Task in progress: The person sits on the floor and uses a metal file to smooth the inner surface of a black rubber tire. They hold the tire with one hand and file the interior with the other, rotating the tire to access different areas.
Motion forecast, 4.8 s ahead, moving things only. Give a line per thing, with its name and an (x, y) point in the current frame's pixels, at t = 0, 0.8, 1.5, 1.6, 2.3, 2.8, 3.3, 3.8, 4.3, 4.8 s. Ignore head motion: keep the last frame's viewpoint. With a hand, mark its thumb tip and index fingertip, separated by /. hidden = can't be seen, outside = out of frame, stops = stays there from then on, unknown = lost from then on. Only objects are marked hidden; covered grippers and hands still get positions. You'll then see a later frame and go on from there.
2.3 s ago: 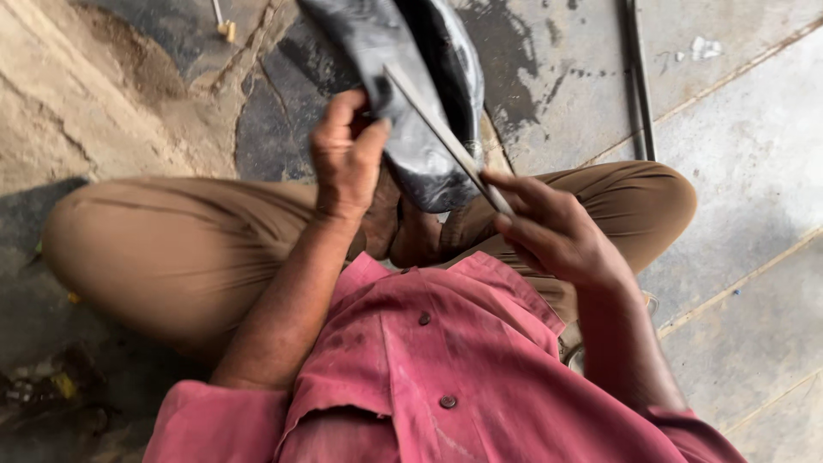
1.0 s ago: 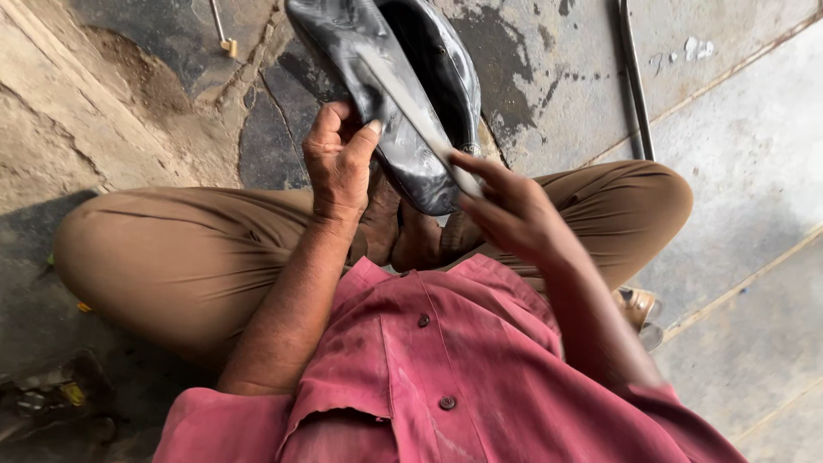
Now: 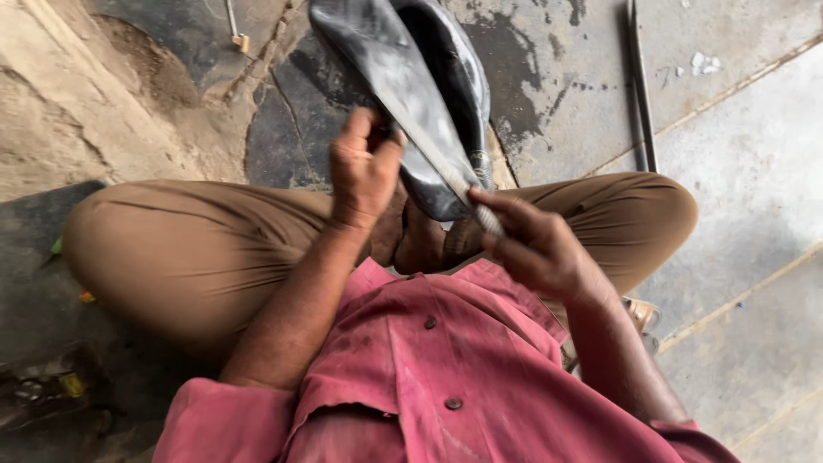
black rubber inner tube: (411, 98) (406, 86) (413, 86) (413, 88) (396, 92) (409, 108) stops
flat metal file: (440, 162) (506, 73) (487, 61) (486, 64) (485, 70) (470, 71) (463, 86) (430, 98) (447, 77) (364, 119)
left hand: (396, 133)/(390, 129) (340, 104)/(379, 108) (379, 100)/(404, 118) (386, 103)/(402, 130) (346, 112)/(333, 138) (442, 143)/(433, 122) (482, 226)/(501, 178) (476, 213)/(500, 177) (492, 236)/(500, 212) (475, 222)/(489, 187)
right hand: (481, 230)/(468, 184) (485, 119)/(477, 109) (467, 120)/(463, 109) (465, 122)/(463, 112) (468, 123)/(461, 114) (458, 130)/(451, 121) (455, 134)/(444, 137) (430, 160)/(427, 152) (438, 141)/(435, 131) (403, 178)/(408, 145)

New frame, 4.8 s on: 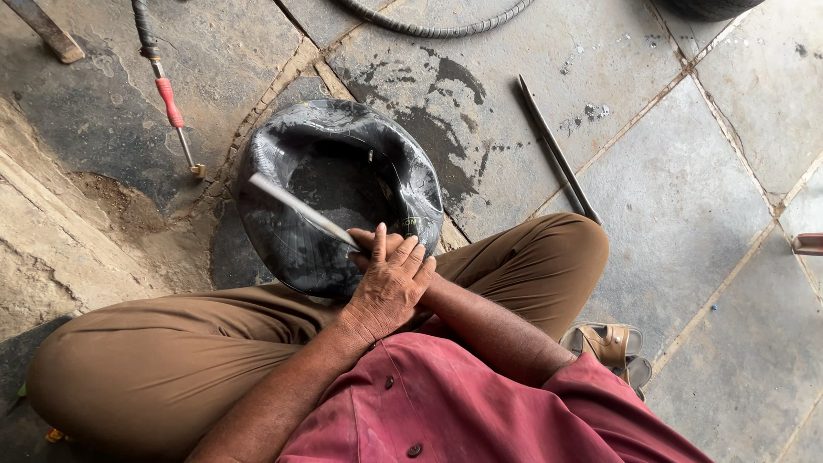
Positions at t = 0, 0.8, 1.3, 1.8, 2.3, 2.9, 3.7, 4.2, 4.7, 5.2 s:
flat metal file: (309, 215) (349, 175) (344, 180) (296, 229) (315, 199) (329, 181) (335, 175) (351, 168) (358, 158) (307, 208)
left hand: (421, 281)/(425, 248) (437, 293)/(441, 265) (447, 319)/(446, 274) (430, 290)/(439, 264) (433, 300)/(442, 259) (411, 250)/(410, 233) (394, 234)/(388, 223) (399, 240)/(391, 242) (424, 261)/(403, 221) (421, 294)/(430, 243)
right hand: (352, 256)/(352, 228) (366, 229)/(370, 209) (362, 233)/(365, 214) (346, 271)/(341, 242) (350, 252)/(350, 224) (362, 243)/(362, 216) (362, 240)/(368, 211) (369, 230)/(374, 205) (374, 221)/(380, 202) (358, 251)/(358, 224)

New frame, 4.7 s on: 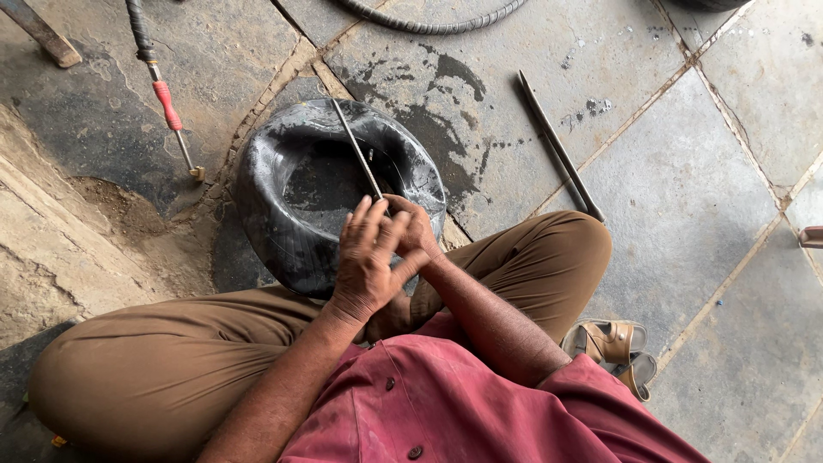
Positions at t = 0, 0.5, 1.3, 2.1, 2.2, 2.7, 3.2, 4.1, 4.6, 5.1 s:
flat metal file: (359, 154) (308, 204) (308, 203) (347, 165) (351, 162) (354, 159) (324, 179) (310, 211) (312, 195) (302, 216)
left hand: (424, 258)/(403, 217) (421, 291)/(431, 240) (411, 278)/(426, 243) (421, 275)/(435, 241) (423, 274)/(434, 241) (368, 211)/(354, 200) (365, 209)/(361, 212) (269, 180)/(277, 181) (314, 188)/(316, 190) (232, 177)/(239, 175)
right hand: (375, 218)/(381, 199) (358, 248)/(359, 221) (355, 253)/(355, 223) (365, 225)/(373, 204) (367, 223)/(376, 202) (372, 218)/(371, 204) (359, 234)/(352, 223) (353, 249)/(344, 240) (357, 241)/(347, 234) (353, 256)/(343, 243)

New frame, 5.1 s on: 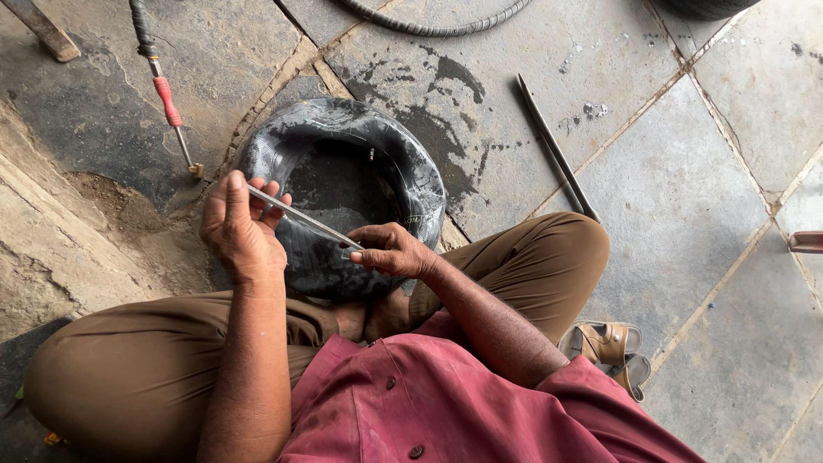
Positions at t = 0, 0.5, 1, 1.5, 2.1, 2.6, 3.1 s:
flat metal file: (302, 216) (307, 215) (311, 202) (323, 185) (303, 210) (304, 213) (311, 201)
left hand: (233, 176)/(240, 174) (243, 175)/(255, 175) (291, 178)/(297, 181) (351, 202)/(344, 197) (256, 177)/(262, 180) (241, 176)/(248, 177) (285, 179)/(290, 184)
right hand: (353, 256)/(343, 244) (357, 255)/(345, 247) (359, 247)/(347, 240) (361, 235)/(351, 227) (354, 253)/(342, 243) (356, 256)/(344, 245) (357, 249)/(348, 238)

